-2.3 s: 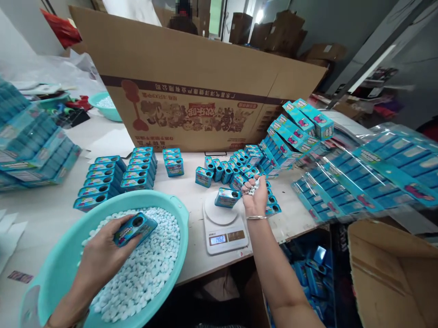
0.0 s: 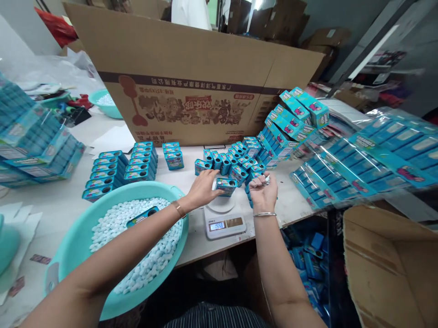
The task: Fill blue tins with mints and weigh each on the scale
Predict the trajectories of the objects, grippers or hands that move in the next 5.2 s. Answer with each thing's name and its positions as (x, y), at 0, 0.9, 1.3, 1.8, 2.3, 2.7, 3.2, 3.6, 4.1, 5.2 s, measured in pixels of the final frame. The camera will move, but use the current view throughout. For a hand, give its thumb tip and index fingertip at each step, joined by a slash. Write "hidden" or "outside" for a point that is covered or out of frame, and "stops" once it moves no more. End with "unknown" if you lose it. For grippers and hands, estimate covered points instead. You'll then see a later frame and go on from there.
blue mint tin: (225, 187) (225, 187) (225, 187) (226, 186) (241, 186) (240, 181) (229, 184) (224, 188) (224, 188) hidden
handful of white mints: (266, 180) (256, 186) (265, 192) (261, 195) (245, 190) (242, 188) (258, 193) (264, 193) (265, 194) (245, 181)
left hand: (223, 191)/(220, 172) (230, 178)/(230, 180) (230, 177)/(227, 165) (225, 192)/(224, 179) (237, 189)/(245, 185) (237, 188)/(244, 184) (228, 186)/(227, 177) (226, 197)/(214, 161) (224, 191)/(214, 156) (238, 181)/(238, 179)
right hand: (273, 169)/(267, 175) (263, 177)/(259, 178) (270, 185)/(269, 186) (270, 189)/(268, 189) (249, 180)/(248, 184) (244, 180)/(244, 183) (266, 185)/(264, 187) (270, 187)/(270, 187) (273, 188)/(272, 188) (252, 172)/(250, 172)

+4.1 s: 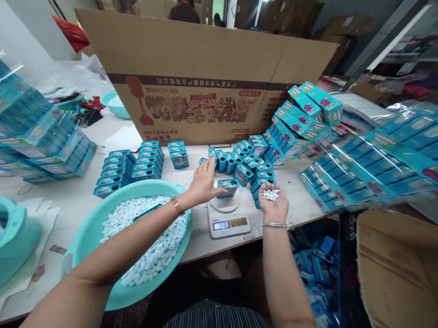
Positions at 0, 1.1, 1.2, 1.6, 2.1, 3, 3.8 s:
blue mint tin: (227, 188) hidden hidden hidden (229, 188) (208, 170) (203, 170)
blue mint tin: (147, 212) (147, 212) (147, 212) (147, 212) (147, 212) (147, 212) (171, 195)
handful of white mints: (271, 194) (249, 180) (249, 181) (253, 182) (266, 186) (265, 190) (264, 190)
left hand: (227, 190)/(218, 155) (243, 180)/(243, 179) (244, 182)/(243, 181) (243, 179)/(246, 180) (234, 171)/(235, 175) (199, 173)/(204, 168) (174, 202)/(172, 193)
right hand: (279, 189)/(278, 188) (257, 172)/(255, 172) (257, 173)/(255, 173) (260, 174)/(259, 173) (275, 181)/(274, 180) (271, 184)/(272, 183) (266, 181)/(266, 183)

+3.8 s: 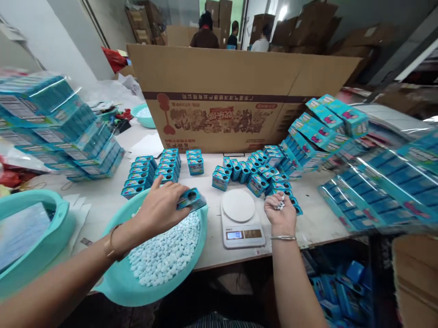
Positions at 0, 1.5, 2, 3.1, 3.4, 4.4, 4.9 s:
blue mint tin: (191, 200) (241, 196) (244, 194) (244, 194) (240, 198) (217, 183) (215, 183)
handful of white mints: (281, 202) (266, 186) (259, 183) (259, 183) (295, 194) (291, 207) (293, 208)
left hand: (193, 207)/(191, 199) (244, 204)/(242, 180) (248, 200)/(246, 188) (248, 200)/(247, 189) (239, 198)/(235, 176) (214, 183)/(218, 180) (196, 171)/(198, 146)
right hand: (283, 193)/(283, 195) (272, 174)/(269, 180) (273, 167)/(262, 175) (271, 166)/(261, 175) (302, 181)/(298, 189) (294, 192)/(292, 200) (297, 194)/(296, 201)

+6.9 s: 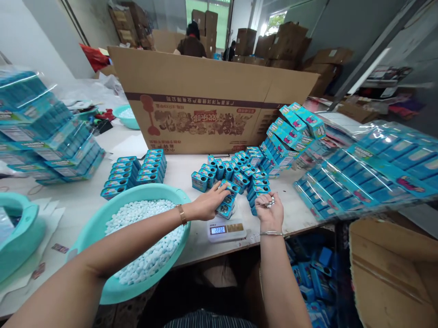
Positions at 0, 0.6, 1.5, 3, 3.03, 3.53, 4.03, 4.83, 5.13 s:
blue mint tin: (227, 200) (155, 211) hidden (154, 204) stops
blue mint tin: (224, 210) (152, 223) (154, 210) stops
handful of white mints: (270, 202) (266, 195) (256, 192) (265, 201) (266, 200) (261, 190) hidden hidden hidden
left hand: (212, 210)/(230, 196) (149, 226)/(155, 206) (224, 199)/(228, 178) (225, 201)/(218, 166) (224, 199)/(217, 163) (212, 200)/(209, 175) (216, 205)/(216, 182) (218, 205)/(218, 183) (219, 199)/(219, 178)
right hand: (272, 190)/(272, 199) (268, 184)/(269, 190) (264, 183)/(261, 186) (269, 190)/(268, 194) (270, 190)/(269, 193) (266, 179)/(262, 184) (235, 181)/(235, 188) (230, 184)/(228, 187) (249, 180)/(247, 185)

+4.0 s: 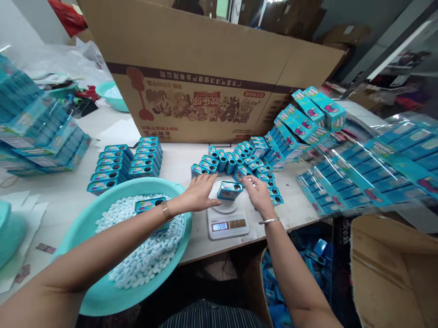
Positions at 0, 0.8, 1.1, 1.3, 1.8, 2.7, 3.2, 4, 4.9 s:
blue mint tin: (229, 191) (229, 191) (229, 191) (229, 191) (234, 191) (196, 171) stops
blue mint tin: (151, 201) (151, 201) (151, 201) (151, 201) (151, 201) (151, 201) (155, 200) (230, 187) (228, 190)
blue mint tin: (151, 210) (151, 210) (151, 210) (151, 210) (151, 210) (151, 210) (154, 216) (225, 198) (146, 204)
handful of white mints: hidden hidden hidden (277, 205) (271, 206) (273, 207) (271, 209) (274, 210) (266, 192)
left hand: (220, 202)/(219, 177) (222, 203)/(221, 178) (223, 196)/(223, 173) (225, 195)/(225, 173) (231, 198)/(236, 182) (193, 182)/(190, 162) (154, 220)/(160, 193) (216, 202)/(233, 188) (189, 202)/(187, 174)
right hand: (242, 177)/(241, 184) (236, 180)/(232, 182) (258, 176)/(255, 181) (277, 185)/(273, 189) (271, 185)/(268, 189) (271, 189)/(269, 192) (269, 191)/(266, 193) (272, 190)/(270, 194) (267, 176)/(266, 180)

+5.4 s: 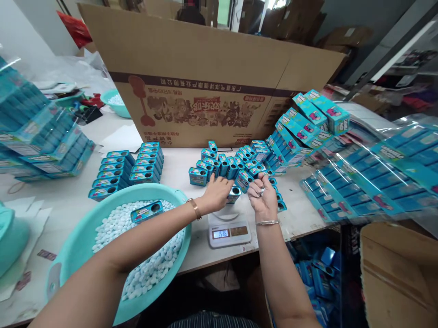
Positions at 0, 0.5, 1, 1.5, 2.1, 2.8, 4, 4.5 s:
blue mint tin: (233, 194) (200, 181) (196, 184) stops
blue mint tin: (147, 212) (147, 212) (145, 218) (228, 197) (226, 198) (228, 195) (237, 194) (239, 195)
handful of white mints: (261, 190) (268, 206) (274, 207) (274, 210) (275, 207) (248, 187) (242, 203) (241, 203)
left hand: (229, 200)/(233, 185) (195, 184)/(198, 182) (150, 218)/(148, 211) (226, 200)/(227, 193) (188, 197)/(171, 164) (231, 204)/(231, 181) (227, 196)/(236, 192) (231, 197)/(236, 193)
right hand: (264, 171)/(262, 177) (269, 187)/(269, 192) (273, 193)/(274, 195) (275, 195)/(274, 198) (277, 194)/(277, 197) (256, 167)/(249, 173) (243, 190)/(244, 191) (242, 189)/(245, 192)

